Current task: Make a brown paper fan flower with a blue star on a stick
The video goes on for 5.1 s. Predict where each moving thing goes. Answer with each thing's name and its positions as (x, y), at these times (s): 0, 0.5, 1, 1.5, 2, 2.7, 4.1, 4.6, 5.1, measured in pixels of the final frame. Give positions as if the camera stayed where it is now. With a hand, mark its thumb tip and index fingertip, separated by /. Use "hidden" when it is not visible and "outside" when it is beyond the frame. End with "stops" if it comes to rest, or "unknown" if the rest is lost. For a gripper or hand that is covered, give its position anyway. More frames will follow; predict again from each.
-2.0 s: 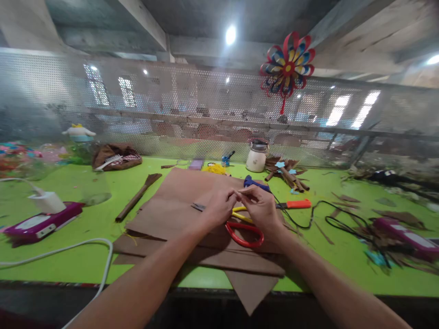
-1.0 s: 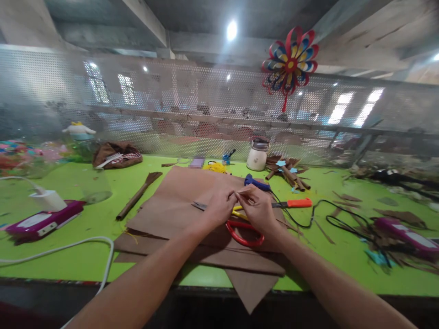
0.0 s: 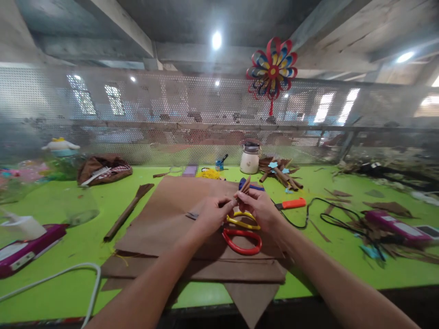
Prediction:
small pleated brown paper piece: (242, 191) (244, 196) (240, 191) (240, 194) (234, 198) (230, 202) (225, 208) stops
left hand: (238, 201)/(239, 209) (241, 206)/(239, 215) (238, 203)/(237, 212) (228, 203)/(236, 193) (230, 200)/(236, 188) (224, 196)/(225, 187) (226, 198)/(225, 197) (226, 195)/(223, 195) (225, 196)/(223, 194)
right hand: (239, 196)/(236, 198) (263, 176)/(263, 181) (239, 196)/(234, 199) (240, 198)/(237, 199) (232, 206)/(234, 209) (231, 207)/(233, 207) (229, 209)/(231, 216) (230, 208)/(229, 211) (230, 208)/(228, 215)

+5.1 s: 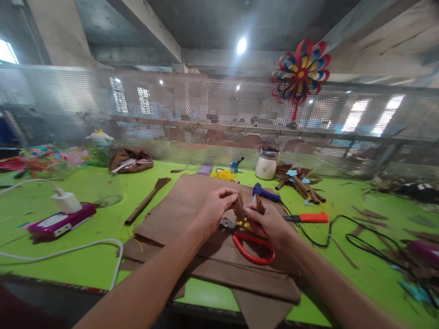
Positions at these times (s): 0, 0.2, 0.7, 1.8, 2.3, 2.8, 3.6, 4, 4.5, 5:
small pleated brown paper piece: (239, 206) (239, 208) (240, 210) (248, 202) (249, 202) (250, 203) (254, 204) (252, 200) (257, 200) (255, 204)
small folded brown paper pieces: (259, 205) (260, 205) (260, 206) (266, 200) (263, 201) (264, 200) (280, 191) (275, 199) (270, 196) (273, 195)
left hand: (240, 197)/(238, 195) (240, 197)/(238, 196) (242, 199)/(239, 197) (250, 210)/(247, 217) (246, 213)/(241, 222) (250, 212)/(251, 217) (251, 212)/(252, 217) (250, 208)/(249, 219) (254, 209)/(256, 220) (257, 213)/(258, 218)
right hand: (244, 209)/(241, 217) (245, 210)/(243, 220) (245, 211)/(245, 218) (251, 204)/(255, 210) (250, 208)/(251, 212) (250, 208)/(253, 211) (265, 199)/(269, 202) (270, 188)/(265, 195) (257, 200)/(254, 204) (257, 197)/(256, 202)

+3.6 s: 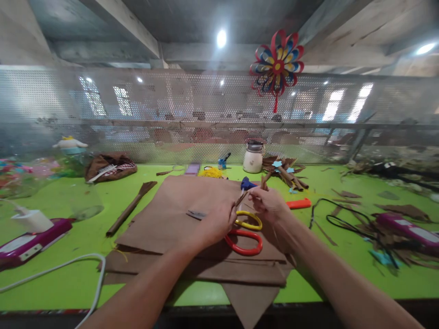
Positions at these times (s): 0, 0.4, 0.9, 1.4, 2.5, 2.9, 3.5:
small pleated brown paper piece: (240, 199) (237, 196) (241, 196) (240, 200) (235, 201) (234, 195) (235, 208)
small folded brown paper pieces: (263, 185) (259, 192) (254, 190) (257, 189) (254, 189) (253, 190) (251, 197)
left hand: (237, 208)/(239, 213) (236, 204)/(235, 216) (239, 205)/(243, 215) (242, 208)/(244, 213) (240, 201)/(238, 209) (233, 199)/(234, 205) (237, 211)/(241, 209)
right hand: (250, 194)/(254, 196) (253, 183)/(250, 189) (241, 196)/(240, 200) (241, 192)/(241, 198) (240, 192)/(242, 204) (244, 186)/(240, 197) (236, 199)/(239, 200)

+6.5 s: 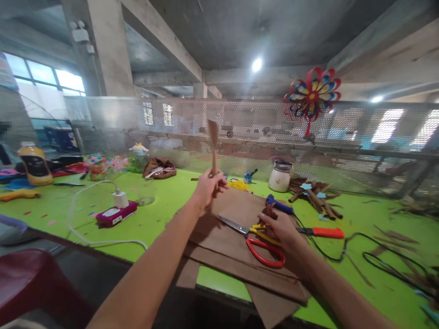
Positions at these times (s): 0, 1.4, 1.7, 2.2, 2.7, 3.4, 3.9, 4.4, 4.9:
long brown paper fan stick with yellow string: (213, 164) (253, 186) (255, 185) (253, 183) (249, 190) (252, 192) (252, 193) (255, 193) (257, 191)
small folded brown paper pieces: hidden (272, 193) (278, 196) stops
left hand: (223, 175)/(220, 175) (250, 202)/(251, 198) (251, 205)/(251, 196) (248, 206)/(247, 198) (245, 201)/(251, 201) (249, 204)/(251, 206) (246, 201)/(253, 207) (248, 203)/(254, 208) (248, 206)/(254, 205)

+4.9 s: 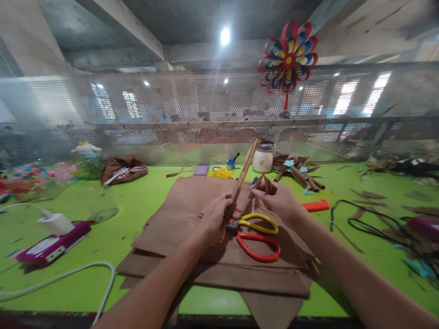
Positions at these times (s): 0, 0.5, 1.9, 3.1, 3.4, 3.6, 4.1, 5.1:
long brown paper fan stick with yellow string: (240, 183) (241, 184) (217, 175) (226, 173) (223, 177) (223, 178) (226, 176) (237, 176)
small pleated brown paper piece: hidden hidden (224, 185) (232, 181) (231, 183) (231, 183) (235, 184) (245, 187)
blue hot glue gun: (255, 181) hidden (259, 185) (256, 199) (254, 200) (253, 200) (257, 200) (252, 204)
left hand: (233, 201)/(239, 198) (238, 198)/(243, 202) (224, 195)/(222, 190) (229, 200)/(229, 195) (231, 200)/(229, 196) (232, 200)/(230, 197) (219, 200)/(222, 191) (241, 207)/(239, 198)
right hand: (253, 191)/(252, 192) (248, 197)/(246, 198) (267, 194)/(267, 189) (258, 207)/(248, 207) (254, 211)/(248, 210) (253, 211)/(249, 214) (260, 209)/(251, 208) (246, 194)/(246, 198)

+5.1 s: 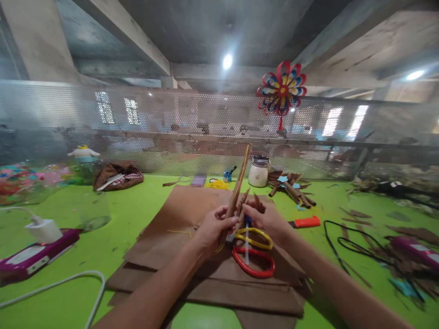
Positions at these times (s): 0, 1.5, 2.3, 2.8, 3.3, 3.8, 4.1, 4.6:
long brown paper fan stick with yellow string: (237, 189) (250, 213) (249, 210) (249, 207) (236, 196) (227, 195) (225, 194) (225, 192)
small folded brown paper pieces: (259, 204) (266, 194) (265, 198) (265, 197) (265, 199) hidden hidden hidden
blue hot glue gun: (249, 219) (249, 219) (249, 219) (249, 219) (249, 219) (254, 216) (253, 214) (264, 206)
left hand: (240, 220)/(238, 211) (245, 221)/(256, 223) (247, 223)/(250, 227) (246, 220)/(248, 225) (237, 214)/(236, 214) (230, 210)/(229, 211) (228, 209)/(228, 210) (229, 209)/(228, 206)
right hand: (246, 207)/(245, 211) (252, 199)/(257, 204) (253, 202)/(260, 211) (253, 201)/(257, 208) (256, 203)/(253, 207) (262, 223)/(259, 215) (263, 224)/(260, 217) (268, 217)/(262, 211)

